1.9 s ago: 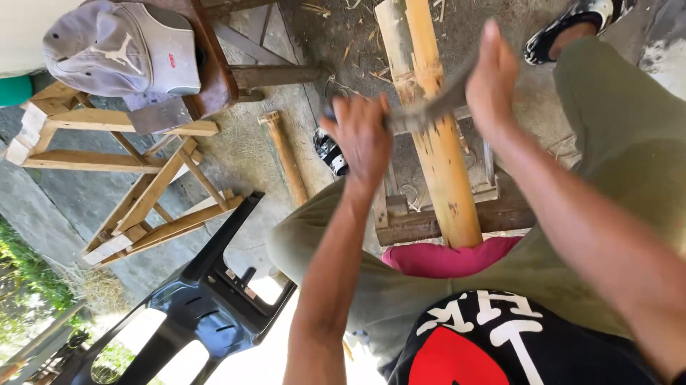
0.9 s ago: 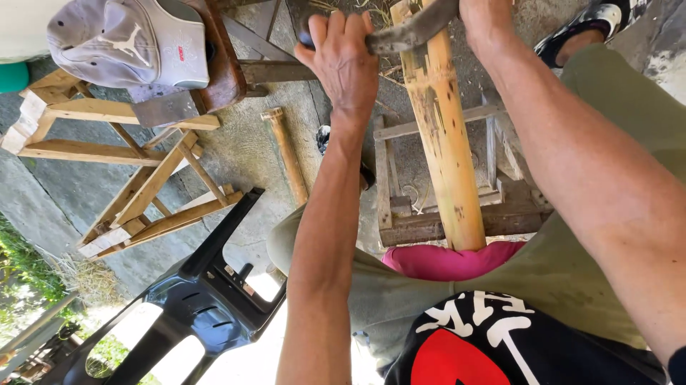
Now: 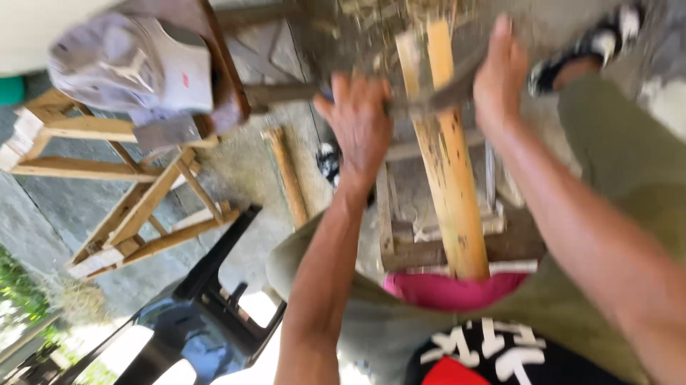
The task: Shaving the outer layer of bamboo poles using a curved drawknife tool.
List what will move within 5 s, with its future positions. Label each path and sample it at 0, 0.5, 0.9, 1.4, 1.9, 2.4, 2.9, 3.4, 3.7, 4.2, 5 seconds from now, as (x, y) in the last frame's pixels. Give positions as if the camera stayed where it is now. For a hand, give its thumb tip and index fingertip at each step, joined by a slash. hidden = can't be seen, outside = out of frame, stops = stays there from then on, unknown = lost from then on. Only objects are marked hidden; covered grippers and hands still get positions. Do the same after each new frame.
curved drawknife: (426, 105) (418, 81) (439, 200) (440, 217) (440, 211) (434, 174) (433, 138) (432, 166) (448, 175) (439, 181) (437, 140)
left hand: (380, 87)/(383, 97) (371, 64)/(371, 81) (404, 176)/(398, 191) (401, 193)/(396, 207) (398, 190)/(394, 203) (393, 169)/(391, 180) (389, 136)/(389, 145) (393, 154)/(392, 164) (401, 174)/(401, 178) (393, 174)/(391, 184) (382, 123)/(383, 139)
right hand: (507, 30)/(490, 58) outside/(491, 11) (515, 136)/(501, 156) (509, 147)/(498, 167) (504, 140)/(498, 163) (504, 100)/(493, 124) (506, 51)/(503, 78) (506, 85)/(501, 110) (527, 94)/(514, 119) (524, 113)/(513, 140) (525, 31)/(518, 64)

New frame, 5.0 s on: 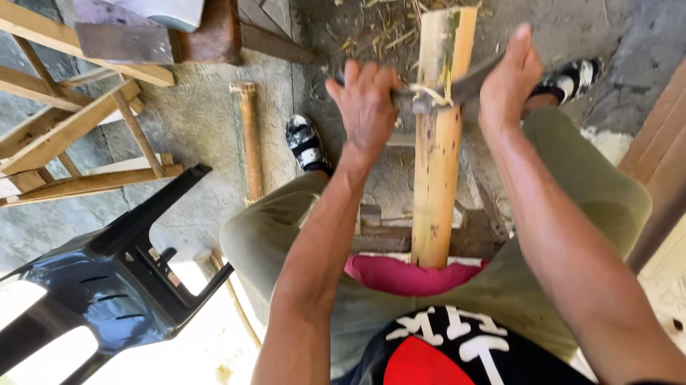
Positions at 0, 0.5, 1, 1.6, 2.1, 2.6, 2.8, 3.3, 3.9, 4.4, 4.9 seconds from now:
curved drawknife: (435, 98) (438, 37) (431, 93) (442, 84) (444, 83) (440, 58) (435, 103) (435, 104) (430, 53) (342, 127) (305, 209)
thick shaved bamboo pole: (438, 137) (438, 137) (438, 137) (438, 137) (438, 137) (438, 137) (438, 137) (438, 137) (438, 137) (436, 159) (439, 175)
left hand: (392, 66)/(390, 82) (401, 16)/(392, 24) (392, 71)/(388, 86) (399, 63)/(397, 73) (401, 69)/(398, 82) (399, 50)/(397, 63) (400, 79)/(395, 94) (396, 87)/(391, 93) (387, 21)/(380, 35) (311, 164)/(305, 156) (281, 229)/(275, 228)
right hand: (528, 11)/(513, 44) outside/(511, 6) (522, 12)/(509, 47) outside/(516, 29) outside/(512, 28) outside/(515, 4) (521, 5)/(509, 39) (521, 26)/(505, 58) outside/(499, 12) (409, 173)/(451, 146) (415, 182)/(454, 171)

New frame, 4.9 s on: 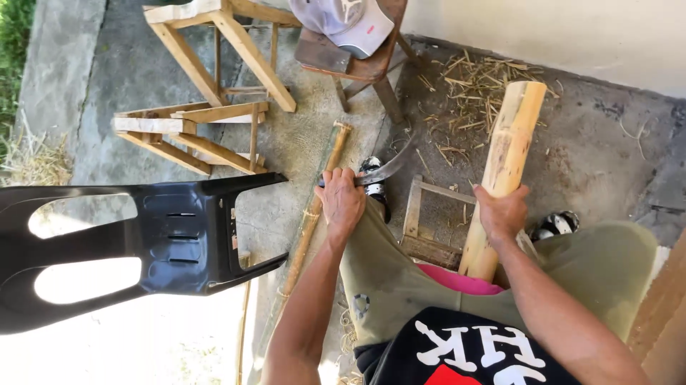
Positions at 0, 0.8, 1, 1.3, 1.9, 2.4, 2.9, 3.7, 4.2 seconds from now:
curved drawknife: (384, 171) (379, 173) (380, 172) (384, 169) (379, 159) (385, 167) (416, 207) (476, 183) (484, 222)
thick shaved bamboo pole: (502, 179) (496, 182) (494, 180) (497, 178) (493, 177) (497, 178) (495, 187) (492, 183) (486, 184)
left hand: (357, 182)/(353, 179) (358, 186)/(352, 181) (361, 183)/(355, 178) (364, 179)/(358, 177) (359, 184)/(354, 177) (362, 188)/(357, 180) (389, 213)/(383, 216) (454, 184)/(439, 192) (469, 197)/(455, 202)
right hand: (476, 186)/(511, 188) (469, 193)/(508, 191) (468, 193)/(508, 190) (467, 192)/(506, 193) (471, 202)/(483, 188) (471, 202)/(507, 198) (474, 209)/(508, 207) (487, 200)/(508, 200) (540, 210)/(518, 226)

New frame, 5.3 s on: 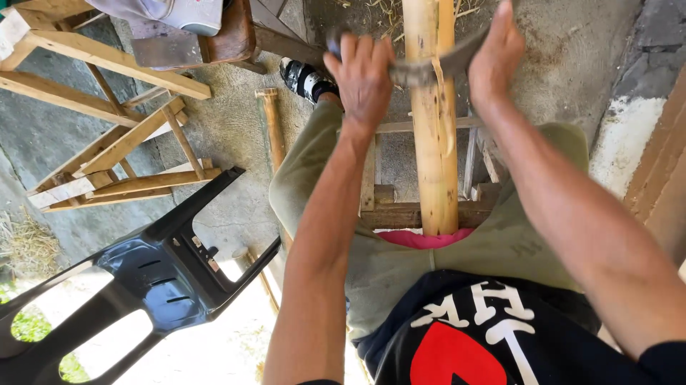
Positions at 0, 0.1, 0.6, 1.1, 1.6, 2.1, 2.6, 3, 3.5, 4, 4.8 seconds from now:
curved drawknife: (427, 72) (426, 31) (438, 156) (436, 82) (443, 139) (447, 105) (443, 109) (447, 116) (444, 29) (440, 53) outside
left hand: (385, 45)/(384, 54) (379, 16)/(386, 21) (408, 129)/(401, 142) (403, 48)/(397, 61) (412, 111)/(407, 121) (421, 73)/(411, 89) (417, 82)/(411, 94) (420, 87)/(413, 101) (409, 11)/(403, 28) (408, 22)/(402, 40) outside
right hand: (504, 11)/(484, 32) outside (500, 116)/(480, 138) (509, 30)/(487, 56) (506, 95)/(487, 117) (516, 67)/(492, 89) (507, 61)/(487, 87) (511, 78)/(491, 100) outside/(490, 12) outside/(491, 22) outside

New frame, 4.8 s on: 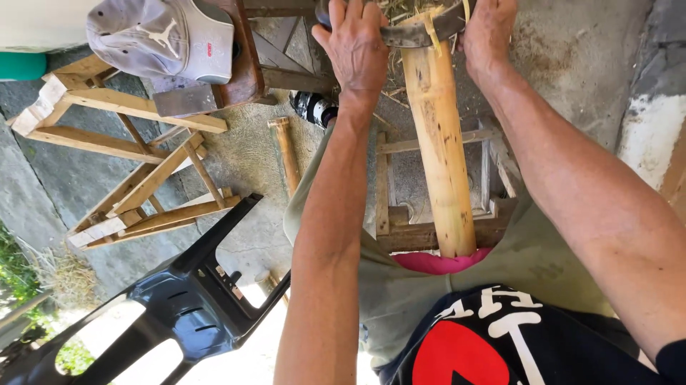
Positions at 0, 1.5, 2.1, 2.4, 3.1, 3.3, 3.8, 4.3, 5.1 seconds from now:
curved drawknife: (420, 34) (426, 78) (426, 80) (421, 72) (435, 100) (423, 35) (429, 54) (427, 70) (440, 88)
left hand: (373, 17)/(376, 18) (381, 55)/(380, 74) (381, 61)/(379, 80) (381, 62)/(381, 73) (389, 81)/(388, 100) (376, 35)/(378, 43) (384, 53)/(386, 59) (388, 65)/(391, 75) (403, 83)/(406, 92)
right hand: outside/(472, 4) (496, 12)/(483, 44) (496, 1)/(480, 33) outside/(476, 20) (501, 17)/(491, 49) outside outside outside/(471, 6) outside/(485, 32)

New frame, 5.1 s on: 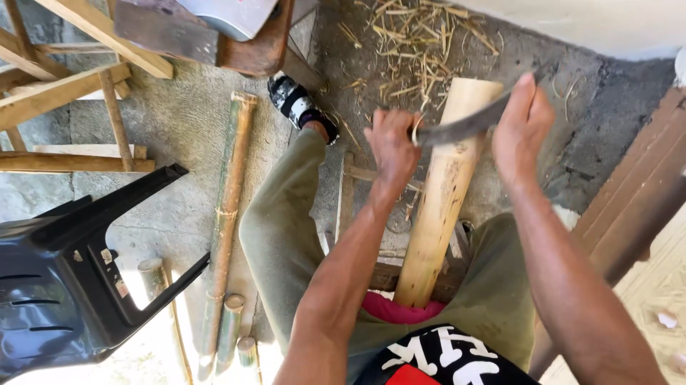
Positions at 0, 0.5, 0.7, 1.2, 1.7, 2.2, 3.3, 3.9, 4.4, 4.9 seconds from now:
curved drawknife: (452, 132) (457, 109) (452, 137) (419, 101) (370, 127) (386, 117) (422, 171) (427, 153) (422, 221) (430, 167)
thick shaved bamboo pole: (444, 190) (444, 190) (444, 190) (444, 190) (422, 181) (427, 173) (421, 176) stops
left hand: (418, 113)/(415, 122) (417, 92)/(414, 99) (412, 105)/(411, 108) (399, 105)/(390, 119) (398, 164)/(403, 170) (379, 154)/(370, 162) (409, 139)/(396, 151) (405, 129)/(404, 136) (406, 196)/(403, 204) (419, 134)/(411, 145)
right hand: (529, 78)/(510, 104) (535, 60)/(515, 90) (527, 92)/(504, 115) (500, 110)/(501, 119) (394, 229)/(412, 202) (409, 207)/(418, 189) (485, 143)/(460, 157) (489, 126)/(469, 142) (470, 193)/(451, 211) (481, 144)/(461, 163)

